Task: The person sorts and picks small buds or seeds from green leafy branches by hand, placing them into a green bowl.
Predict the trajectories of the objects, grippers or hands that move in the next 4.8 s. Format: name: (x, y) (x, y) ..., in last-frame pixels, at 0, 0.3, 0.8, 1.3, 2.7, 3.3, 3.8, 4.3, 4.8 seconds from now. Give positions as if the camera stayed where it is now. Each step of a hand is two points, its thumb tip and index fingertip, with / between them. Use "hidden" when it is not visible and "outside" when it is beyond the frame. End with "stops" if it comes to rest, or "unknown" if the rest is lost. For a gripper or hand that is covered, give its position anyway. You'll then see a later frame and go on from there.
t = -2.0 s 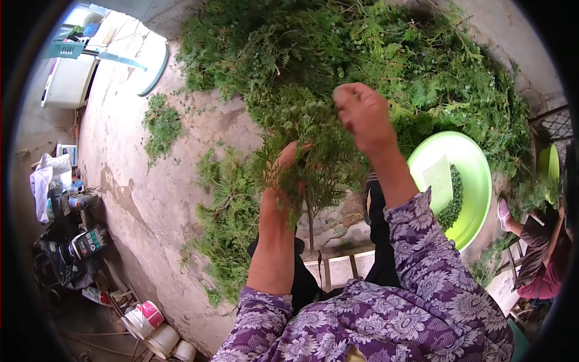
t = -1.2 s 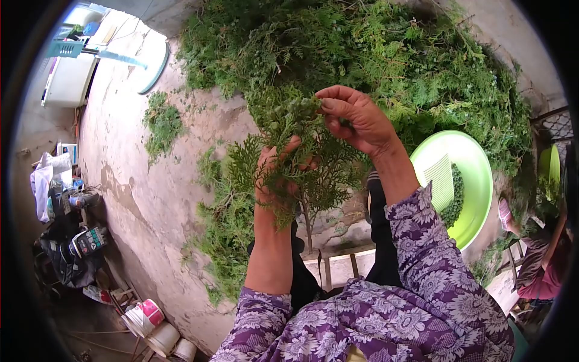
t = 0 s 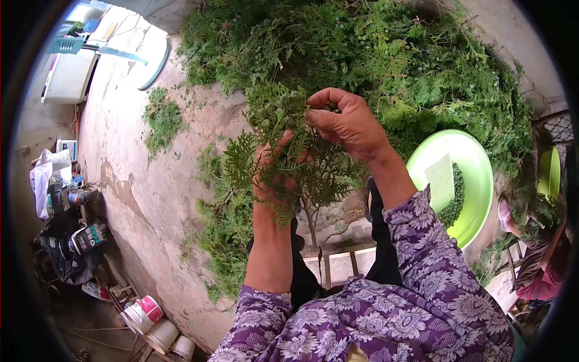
leafy cypress branch with cones: (289, 149) (294, 149) (285, 154) (288, 155) (279, 129) (250, 134) (271, 132) (304, 129) (314, 128)
left hand: (275, 139)/(289, 136) (278, 146)/(291, 139) (256, 173)/(278, 136) (263, 162)/(290, 132) (268, 140)/(274, 125) (259, 143)/(259, 134) (281, 138)/(283, 125) (306, 136)/(309, 126) (309, 136)/(312, 130)
right hand: (311, 112)/(311, 106) (318, 102)/(321, 104) (320, 97)/(310, 103) (315, 111)/(309, 102) (445, 151)/(445, 150) (385, 122)/(385, 121) (286, 127)/(289, 117) (320, 124)/(326, 122) (380, 96)/(372, 92)

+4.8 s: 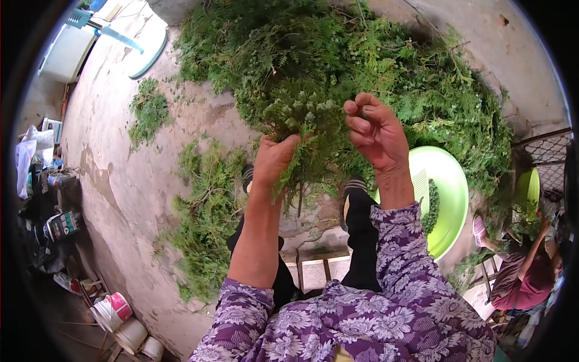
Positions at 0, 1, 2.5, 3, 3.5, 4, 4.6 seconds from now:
leafy cypress branch with cones: (304, 129) (305, 128) (292, 133) (296, 135) (296, 134) (293, 134) (292, 129)
left hand: (298, 136)/(301, 131) (317, 137)/(312, 121) (308, 144)/(305, 124) (312, 150)/(309, 128) (308, 147)/(304, 128) (310, 146)/(307, 125) (308, 142)/(305, 124)
right hand: (368, 104)/(361, 100) (345, 107)/(344, 104) (336, 106)/(329, 104) (331, 132)/(316, 126) (337, 131)/(320, 120) (328, 128)/(317, 124) (318, 122)/(316, 121)

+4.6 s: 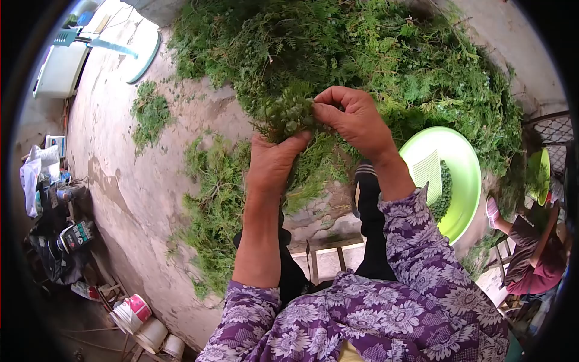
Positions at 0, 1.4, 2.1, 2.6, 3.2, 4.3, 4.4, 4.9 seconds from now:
leafy cypress branch with cones: (289, 120) (286, 121) (294, 121) (287, 117) (289, 123) (290, 124) (287, 123) (277, 117)
handful of small green cones: hidden (342, 92) (341, 102) (348, 99) (328, 119) (334, 121) (334, 118) (343, 110)
left hand: (308, 133)/(303, 114) (300, 129)/(295, 114) (310, 132)/(309, 118) (302, 127)/(299, 115) (311, 130)/(308, 116) (302, 136)/(302, 119) (298, 136)/(299, 119) (291, 126)/(288, 116)
right hand: (316, 110)/(315, 110) (351, 72)/(335, 75) (317, 104)/(318, 105) (348, 76)/(341, 78) (305, 132)/(301, 114) (325, 110)/(320, 107) (330, 103)/(325, 105) (338, 87)/(325, 94)

